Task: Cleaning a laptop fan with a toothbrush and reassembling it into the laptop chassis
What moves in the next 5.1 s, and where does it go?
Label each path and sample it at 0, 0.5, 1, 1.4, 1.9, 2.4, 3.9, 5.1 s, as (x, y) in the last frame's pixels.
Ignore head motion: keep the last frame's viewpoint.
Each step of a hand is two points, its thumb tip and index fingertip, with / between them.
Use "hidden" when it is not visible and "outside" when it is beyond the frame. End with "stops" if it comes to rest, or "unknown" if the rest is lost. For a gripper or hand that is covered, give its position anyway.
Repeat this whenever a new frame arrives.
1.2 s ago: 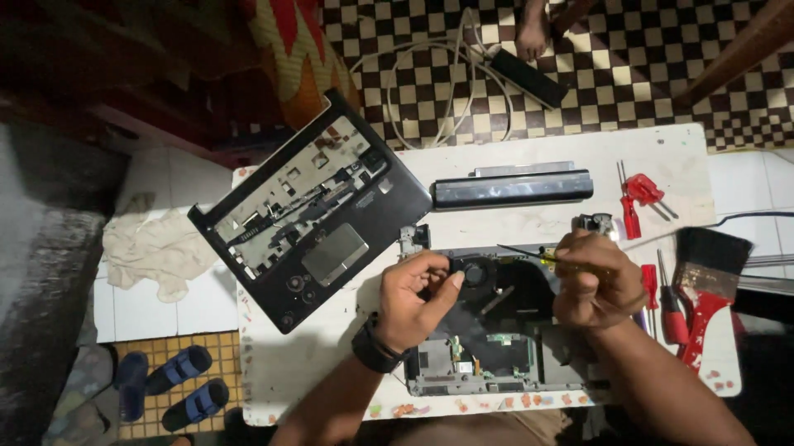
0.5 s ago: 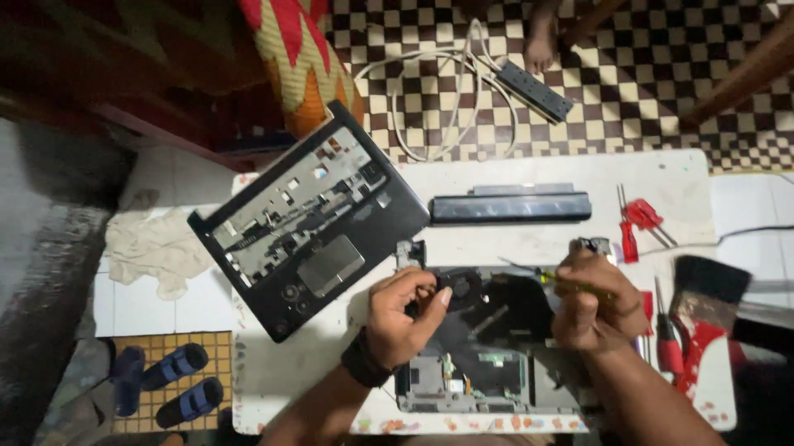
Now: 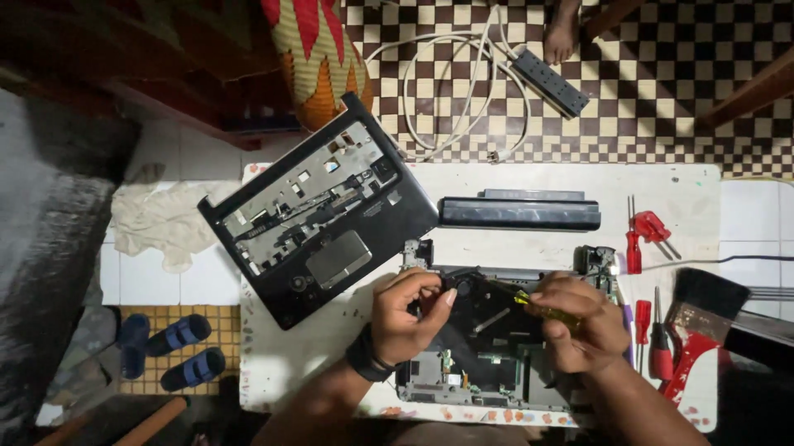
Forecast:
yellow-handled screwdriver: (528, 301) (537, 285) (542, 309) (529, 331) (529, 335) (528, 339) (518, 322) (525, 331)
black laptop cooling fan: (462, 287) (462, 282) (471, 295) (473, 303) (481, 318) stops
left hand: (453, 290)/(444, 295) (452, 280)/(444, 288) (458, 298)/(448, 297) (461, 306)/(455, 302) (469, 321)/(461, 316) (469, 320)/(461, 314) (460, 313)/(454, 311) (462, 318)/(458, 318)
right hand: (547, 322)/(539, 301) (555, 308)/(544, 288) (568, 332)/(549, 307) (546, 348)/(533, 328) (545, 346)/(529, 332) (541, 349)/(525, 336) (529, 332)/(547, 332) (541, 336)/(525, 318)

